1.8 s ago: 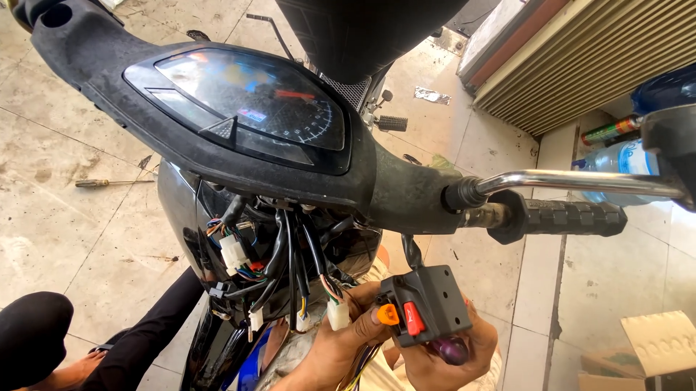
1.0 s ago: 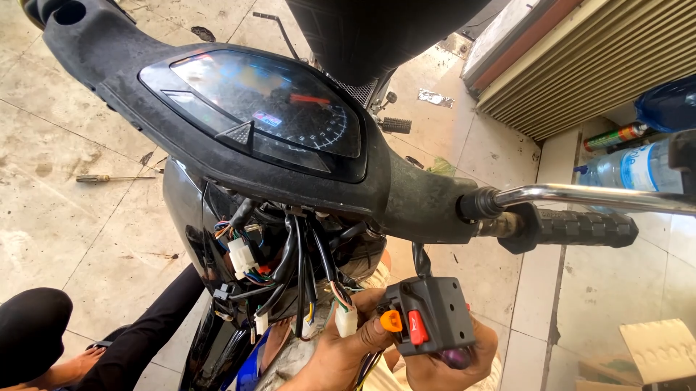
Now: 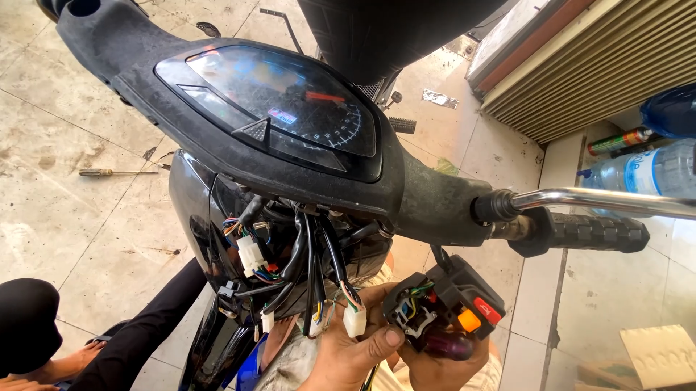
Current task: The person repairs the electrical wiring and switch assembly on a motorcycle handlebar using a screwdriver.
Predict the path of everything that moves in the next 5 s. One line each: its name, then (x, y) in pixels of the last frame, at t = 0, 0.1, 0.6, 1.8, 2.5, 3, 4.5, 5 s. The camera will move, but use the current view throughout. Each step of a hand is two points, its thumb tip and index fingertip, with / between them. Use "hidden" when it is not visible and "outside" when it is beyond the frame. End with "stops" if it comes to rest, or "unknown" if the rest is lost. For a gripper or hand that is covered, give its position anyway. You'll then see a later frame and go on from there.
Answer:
black handlebar switch assembly: (440, 304) (441, 305) (426, 300) (408, 307) (415, 314) (409, 310) (409, 285) (405, 276)
purple-handled screwdriver: (445, 345) (445, 346) (434, 343) (403, 351) (395, 353) (392, 352) (478, 322) (471, 328)
left hand: (397, 331)/(397, 289) (396, 332)/(400, 288) (383, 323)/(390, 275) (364, 316)/(389, 270) (356, 307)/(400, 270) (350, 302)/(396, 266) (360, 281)/(372, 258) (360, 268)/(382, 250)
right hand: (397, 335)/(443, 303) (392, 336)/(448, 300) (384, 333)/(431, 302) (412, 349)/(394, 341) (394, 355)/(382, 351) (387, 354)/(380, 351) (415, 321)/(452, 268) (410, 322)/(447, 276)

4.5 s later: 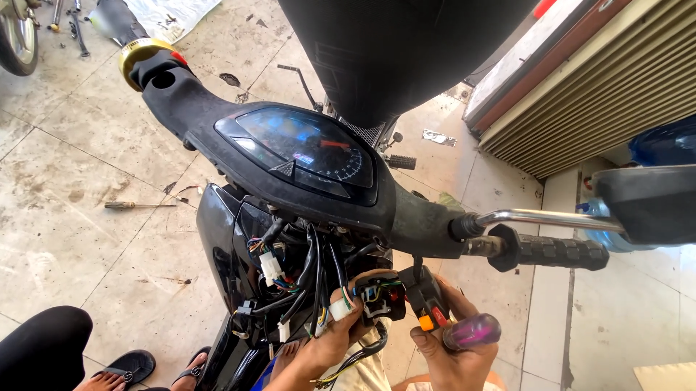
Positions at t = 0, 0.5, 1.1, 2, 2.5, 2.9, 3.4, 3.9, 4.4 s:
black handlebar switch assembly: (402, 299) (399, 293) (398, 294) (401, 285) (401, 274) (402, 275) (394, 266) stops
purple-handled screwdriver: (465, 335) (459, 341) (464, 340) (468, 326) (463, 334) outside (420, 387) (421, 379) (415, 381)
bundle of colored wires: (350, 361) (350, 361) (350, 361) (350, 361) (350, 361) outside outside outside outside
left hand: (360, 300)/(372, 280) (359, 285)/(380, 271) (343, 286)/(388, 286) (350, 279)/(392, 288) (362, 291)/(378, 307) (364, 303)/(372, 316) (368, 380)/(374, 345) (355, 374)/(365, 361) outside/(350, 387)
right hand: (409, 333)/(442, 286) (405, 336)/(437, 292) (409, 337)/(441, 292) (410, 330)/(443, 286) (417, 334)/(443, 292) outside outside/(387, 377) (399, 374)/(391, 370) (388, 377)/(384, 373)

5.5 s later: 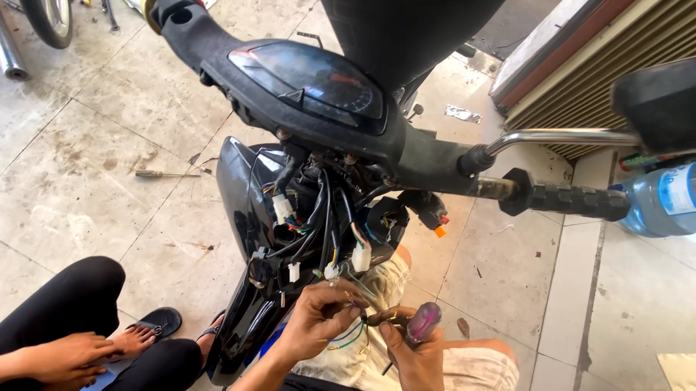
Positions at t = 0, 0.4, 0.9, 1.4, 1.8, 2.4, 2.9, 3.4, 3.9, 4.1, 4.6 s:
purple-handled screwdriver: (418, 328) (426, 310) (430, 301) (433, 307) (432, 311) (434, 312) (437, 311) (440, 308) (444, 319) (452, 329) (444, 326)
bundle of colored wires: (365, 317) (364, 311) (378, 287) (382, 290) (387, 289) (388, 292) (389, 291) (392, 292) (396, 302) (405, 315) (409, 313)
left hand: (358, 314)/(363, 312) (365, 309)/(366, 304) (389, 298)/(389, 294) (389, 286)/(385, 286) (388, 293)/(381, 286) (385, 304)/(378, 295) (370, 309)/(376, 284) (375, 314)/(380, 292) (383, 339)/(381, 287) (411, 349)/(402, 300) (420, 344)/(413, 325)
right hand: (386, 327)/(387, 314) (388, 317)/(389, 299) (401, 311)/(397, 293) (397, 323)/(402, 297) (399, 318)/(402, 305) (400, 321)/(403, 305) (404, 318)/(409, 308) (410, 314)/(419, 309) (413, 326)/(416, 314) (420, 334)/(419, 321) (410, 332)/(413, 319)

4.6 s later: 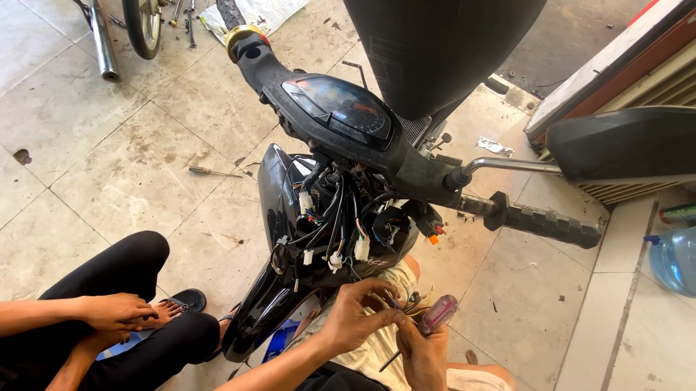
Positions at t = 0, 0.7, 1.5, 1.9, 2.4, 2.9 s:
black handlebar switch assembly: (409, 223) (409, 223) (440, 252) (449, 246) (447, 247) (442, 248)
purple-handled screwdriver: (432, 320) (436, 242) (476, 276) (490, 297) (487, 294) (482, 285)
bundle of colored wires: (405, 308) (365, 268) hidden hidden hidden hidden
left hand: (404, 320)/(400, 304) (379, 272)/(369, 245) (433, 288)/(412, 234) (439, 279)/(432, 241) stops
right hand: (401, 320)/(406, 310) (411, 251)/(419, 231) (456, 268)/(447, 272) (464, 279)/(468, 258) (444, 275)/(474, 245) (443, 278)/(468, 243)

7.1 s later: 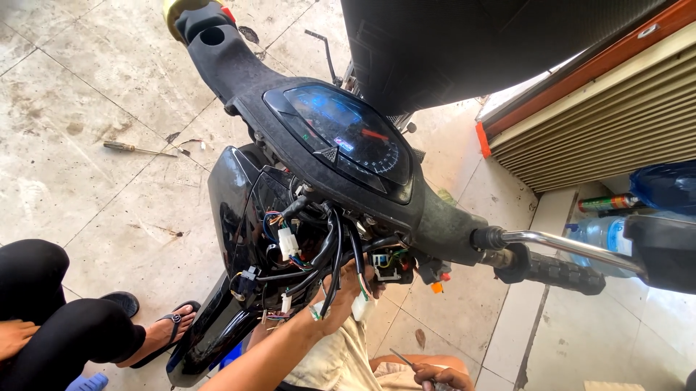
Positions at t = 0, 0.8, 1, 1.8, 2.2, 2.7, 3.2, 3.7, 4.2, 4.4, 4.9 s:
black handlebar switch assembly: (411, 267) (416, 274) (423, 271) (427, 282) (427, 285) (421, 290) (421, 296) (421, 297) (420, 302) (420, 301) (413, 290)
purple-handled screwdriver: (420, 370) (419, 364) (418, 353) (458, 321) (469, 329) (468, 340) (462, 345) (466, 339) (467, 334) (467, 333) (544, 378)
left hand: (364, 277)/(372, 257) (366, 267)/(377, 253) (372, 265)/(385, 252) (387, 285)/(395, 286) (389, 286)/(397, 273) (380, 282)/(390, 268) (381, 287)/(392, 292) (378, 290)/(390, 279) (385, 303)/(406, 276) (384, 302)/(409, 266) (380, 309)/(399, 266)
right hand: (428, 378)/(443, 375) (421, 376)/(433, 372) (425, 366)/(436, 362) (415, 311)/(424, 276) (423, 315)/(439, 271) (411, 322)/(446, 267) (400, 325)/(432, 271) (400, 325)/(423, 274) (401, 331)/(423, 270) (406, 330)/(429, 271) (604, 373)/(614, 331)

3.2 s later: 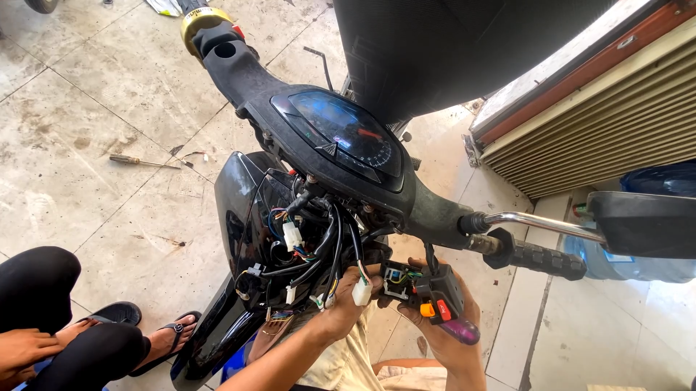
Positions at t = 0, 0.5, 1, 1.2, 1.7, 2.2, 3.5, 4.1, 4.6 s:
purple-handled screwdriver: (458, 329) (461, 324) (462, 319) (462, 318) (533, 354) outside outside (552, 390) (506, 386)
left hand: (381, 280)/(392, 285) (378, 285)/(389, 274) (384, 289)/(404, 267) (383, 288)/(407, 257) (380, 299)/(398, 260) (383, 310)/(398, 267) (381, 317)/(399, 274) (388, 317)/(402, 276) (375, 290)/(401, 273)
right hand: (399, 313)/(428, 262) (399, 313)/(419, 265) (400, 318)/(420, 262) (404, 317)/(425, 262) (586, 345)/(595, 307) (662, 382)/(561, 388) outside outside outside

